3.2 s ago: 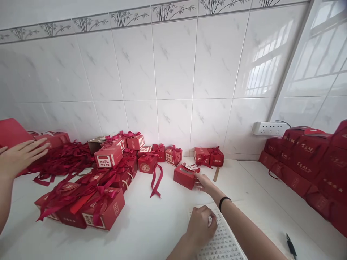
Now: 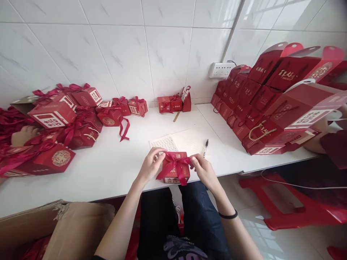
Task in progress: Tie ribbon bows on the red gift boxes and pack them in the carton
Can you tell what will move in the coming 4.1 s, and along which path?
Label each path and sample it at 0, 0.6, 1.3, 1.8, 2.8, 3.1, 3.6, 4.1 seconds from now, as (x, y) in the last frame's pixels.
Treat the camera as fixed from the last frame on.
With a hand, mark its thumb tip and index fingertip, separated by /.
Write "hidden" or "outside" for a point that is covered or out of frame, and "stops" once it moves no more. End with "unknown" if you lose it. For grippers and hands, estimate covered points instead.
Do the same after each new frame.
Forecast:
red hexagonal gift box with ribbon bow: (175, 168) (176, 169) (176, 170) (178, 167) (181, 170) stops
left hand: (165, 153)/(168, 153) (171, 158)/(169, 162) (169, 160)/(167, 158) (178, 164)/(178, 164) (179, 165)/(179, 166) stops
right hand: (192, 156)/(189, 161) (188, 156)/(190, 165) (190, 159)/(192, 167) (167, 192)/(163, 186) (198, 180)/(197, 185) (199, 184)/(195, 187) (203, 188)/(199, 192) (174, 191)/(169, 190)

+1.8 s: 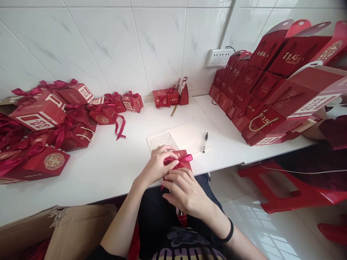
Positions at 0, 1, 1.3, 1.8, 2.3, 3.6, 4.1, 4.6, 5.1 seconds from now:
left hand: (177, 160)/(178, 161) (179, 161)/(178, 163) (179, 161)/(178, 163) (179, 162)/(178, 163) (180, 161)/(181, 162) (159, 212)/(163, 203) unknown
right hand: (167, 191)/(163, 186) (199, 175)/(198, 181) (200, 180)/(196, 184) (204, 184)/(200, 188) (175, 189)/(169, 188) (212, 147)/(208, 155) (203, 154)/(205, 161) (200, 151)/(201, 158) (197, 149)/(200, 153)

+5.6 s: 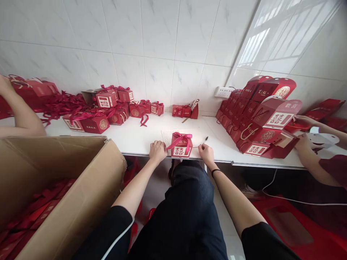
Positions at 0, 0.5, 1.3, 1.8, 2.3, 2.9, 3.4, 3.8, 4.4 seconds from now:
red hexagonal gift box with ribbon bow: (181, 145) (181, 145) (181, 145) (181, 145) (182, 139) stops
left hand: (165, 149)/(165, 149) (165, 148)/(165, 148) (165, 149)/(167, 148) (169, 133)/(173, 135) (177, 132)/(176, 136) (178, 133)/(178, 135) (177, 132)/(177, 136) (176, 132)/(169, 139) (174, 136)/(171, 142)
right hand: (197, 145)/(199, 150) (197, 144)/(199, 147) (195, 146)/(199, 153) (198, 140)/(197, 147) (189, 133)/(190, 138) (189, 131)/(192, 140) (190, 132)/(194, 141) stops

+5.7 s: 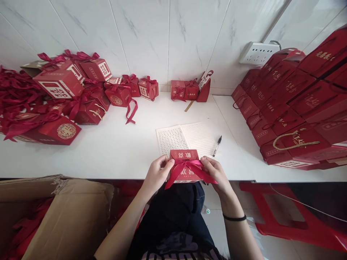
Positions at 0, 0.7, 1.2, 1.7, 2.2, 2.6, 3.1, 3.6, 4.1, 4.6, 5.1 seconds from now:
left hand: (174, 159)/(167, 168) (184, 160)/(184, 164) (185, 162)/(184, 163) (185, 162)/(184, 163) (185, 163)/(183, 164) (183, 161)/(181, 153) (174, 155)/(169, 167) (172, 157)/(170, 167) (171, 156)/(168, 167) (176, 161)/(177, 162) (186, 194)/(190, 193)
right hand: (202, 156)/(205, 168) (174, 182)/(166, 179) (173, 186)/(168, 188) (172, 189)/(167, 192) (202, 173)/(208, 186) (212, 160)/(210, 173) (199, 153)/(203, 166) (201, 153)/(203, 165) (203, 155)/(205, 167) (187, 179)/(199, 145) (188, 186)/(221, 146)

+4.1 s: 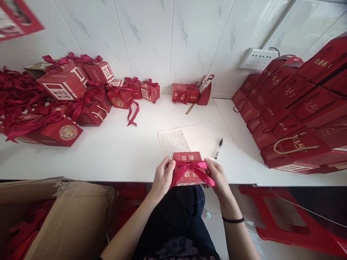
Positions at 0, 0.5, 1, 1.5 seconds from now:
red hexagonal gift box with ribbon bow: (189, 168) (189, 168) (195, 170) (154, 149)
left hand: (173, 159)/(170, 170) (179, 163)/(180, 165) (192, 198)/(197, 197) (132, 179)/(116, 76)
right hand: (205, 158)/(207, 170) (189, 182)/(201, 148) (192, 190)/(226, 150) (198, 190)/(213, 100)

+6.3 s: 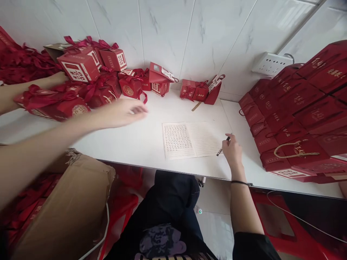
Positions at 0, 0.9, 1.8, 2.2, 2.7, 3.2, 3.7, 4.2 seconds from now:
black and clear pen: (223, 146) (197, 155) (201, 150) (202, 150) (207, 154) (204, 147) (199, 144) (199, 144)
right hand: (224, 139)/(223, 137) (185, 140)/(188, 146) (186, 145)/(191, 152) (187, 145)/(191, 151) (193, 145)/(197, 153) (203, 142)/(201, 137) (207, 141)/(205, 140) (208, 141)/(205, 140)

